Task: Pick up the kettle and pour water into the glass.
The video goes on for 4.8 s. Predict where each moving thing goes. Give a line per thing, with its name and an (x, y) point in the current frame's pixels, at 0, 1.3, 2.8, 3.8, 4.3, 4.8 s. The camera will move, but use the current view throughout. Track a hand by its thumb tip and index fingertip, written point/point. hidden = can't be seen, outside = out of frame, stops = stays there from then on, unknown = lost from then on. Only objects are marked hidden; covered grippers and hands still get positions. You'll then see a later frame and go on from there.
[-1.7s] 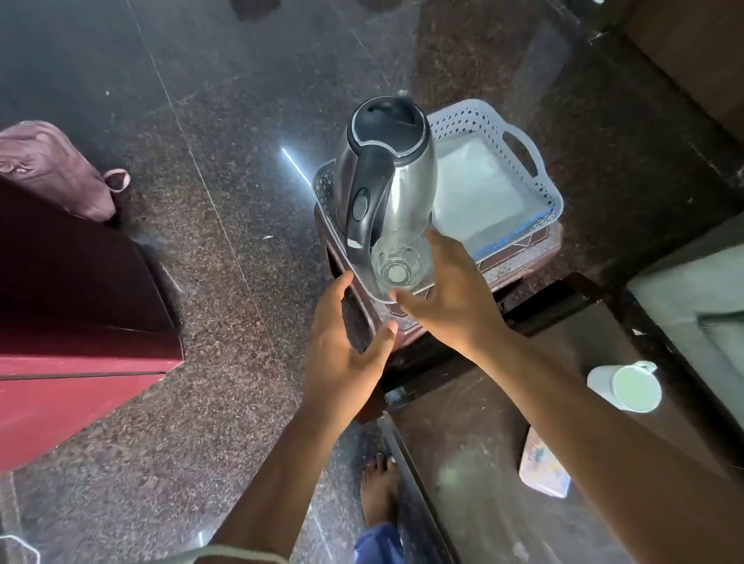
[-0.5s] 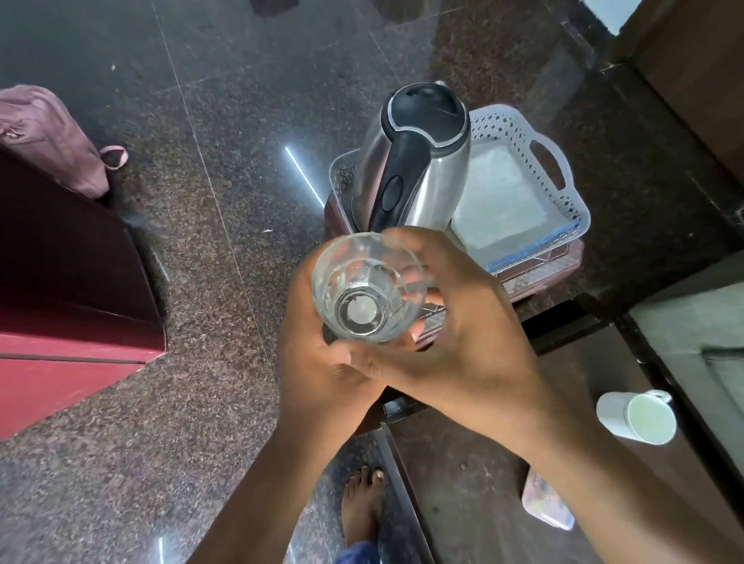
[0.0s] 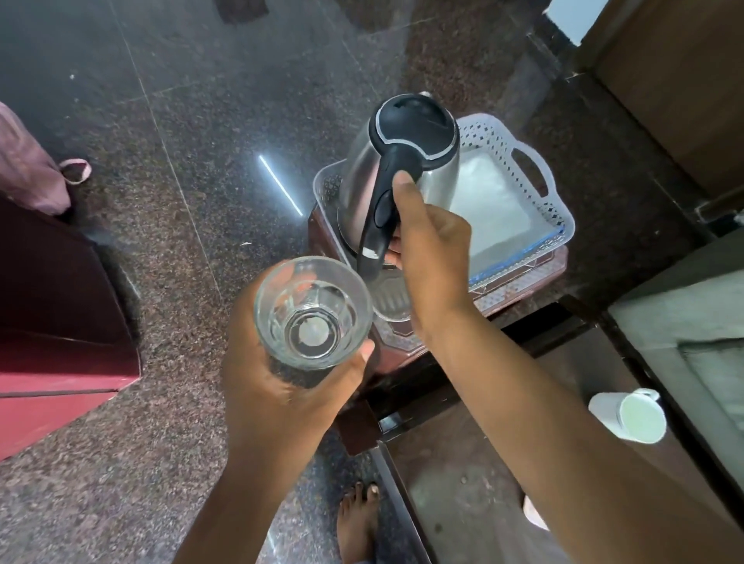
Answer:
clear drinking glass: (313, 316) (401, 318) outside outside outside outside
steel kettle with black handle: (399, 174) (629, 222) outside outside outside outside
left hand: (361, 344)/(293, 271) (441, 359)/(388, 276) outside outside outside outside
right hand: (399, 180)/(380, 234) outside/(721, 376) outside outside outside outside

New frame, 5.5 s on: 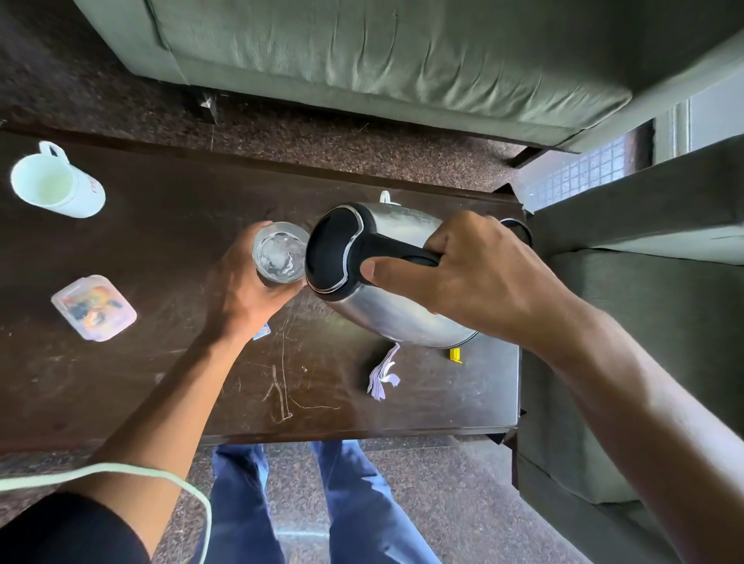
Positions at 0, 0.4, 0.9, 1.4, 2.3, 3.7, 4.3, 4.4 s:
clear drinking glass: (280, 252) (280, 257) (281, 259) (285, 257) (287, 239) (293, 223) (277, 222) (277, 222)
steel kettle with black handle: (389, 273) (390, 271) (386, 282) (392, 285) (380, 262) (395, 206) (351, 205) (319, 199)
left hand: (312, 277)/(278, 229) (312, 279)/(278, 233) (315, 283)/(276, 234) (322, 275)/(282, 232) (321, 259)/(284, 212) (323, 240)/(281, 201) (303, 256)/(212, 185) (286, 259)/(195, 180)
right hand: (364, 265)/(469, 278) (365, 266)/(468, 282) (364, 275)/(467, 292) (369, 276)/(463, 301) (389, 265)/(459, 301) (450, 224)/(461, 296) (424, 215)/(442, 301) (404, 209)/(429, 299)

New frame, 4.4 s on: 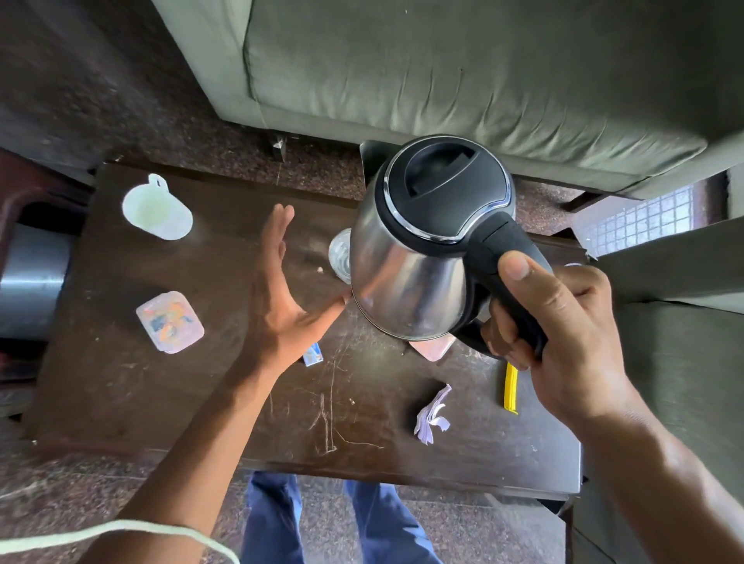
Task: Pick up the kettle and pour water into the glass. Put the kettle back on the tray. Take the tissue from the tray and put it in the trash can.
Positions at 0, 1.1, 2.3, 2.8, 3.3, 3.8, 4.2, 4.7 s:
steel kettle with black handle: (431, 236) outside outside outside outside outside stops
left hand: (352, 289)/(279, 212) outside outside outside outside outside outside outside
right hand: (507, 250)/(514, 342) outside outside outside outside outside outside outside

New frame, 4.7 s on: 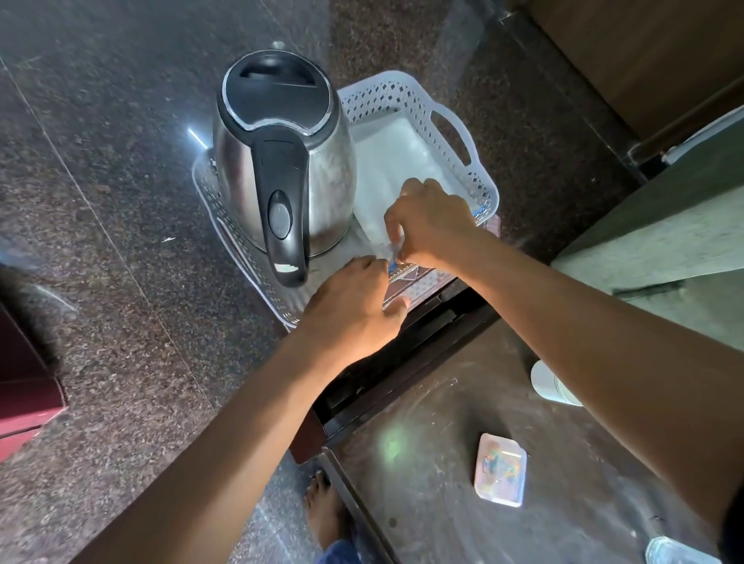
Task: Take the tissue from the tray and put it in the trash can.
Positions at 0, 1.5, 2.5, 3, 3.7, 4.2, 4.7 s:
clear zip bag with blue seal: (393, 174) (459, 198) outside outside outside outside outside
white tissue: (388, 166) (449, 199) outside outside outside outside outside
left hand: (400, 294)/(382, 272) (463, 255)/(390, 196) (684, 479)/(686, 461) outside outside outside outside
right hand: (401, 251)/(396, 235) (503, 167)/(501, 163) outside outside outside outside outside

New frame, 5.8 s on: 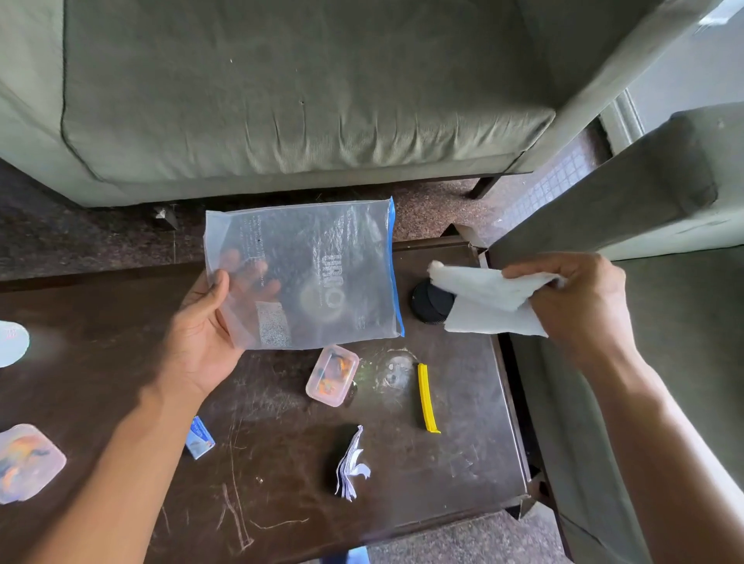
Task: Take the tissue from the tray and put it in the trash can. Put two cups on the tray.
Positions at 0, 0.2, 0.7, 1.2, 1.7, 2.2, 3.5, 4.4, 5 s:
clear zip bag with blue seal: (305, 274) (314, 280) (320, 278) (323, 280) (307, 288) (175, 311) outside outside outside
white tissue: (494, 299) (488, 297) (462, 281) (447, 294) (475, 285) stops
left hand: (229, 282)/(243, 272) (239, 284)/(255, 273) (245, 282)/(259, 272) (247, 284)/(262, 275) (228, 286)/(233, 277) (91, 303)/(116, 283) outside outside outside
right hand: (548, 293)/(505, 268) (545, 289)/(506, 273) (512, 264)/(475, 257) (475, 289)/(443, 273) (347, 263)/(360, 242) (260, 298)/(258, 286) outside outside outside

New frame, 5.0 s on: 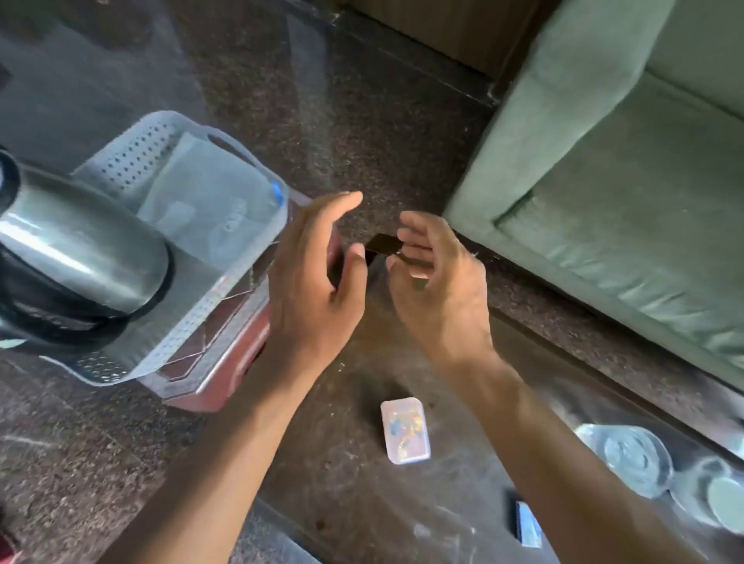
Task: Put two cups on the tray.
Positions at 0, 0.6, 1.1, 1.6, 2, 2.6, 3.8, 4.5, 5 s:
small white cup: (714, 497) (714, 497) (714, 497) outside outside (658, 428) (357, 322) (184, 172) (169, 155)
tall white mug: (421, 315) (421, 315) (421, 315) (421, 315) (421, 315) (421, 315) (435, 318) (288, 175) (224, 166)
left hand: (347, 244)/(350, 197) (679, 482)/(696, 449) outside outside outside/(725, 435) (694, 463)/(622, 375) (383, 342)/(348, 296) (219, 188)/(168, 152) (195, 169)/(149, 142)
right hand: (397, 260)/(402, 218) outside (689, 513)/(732, 485) (735, 513)/outside outside (616, 459)/(663, 405) (416, 330)/(451, 298) (257, 203)/(282, 144) (207, 182)/(215, 141)

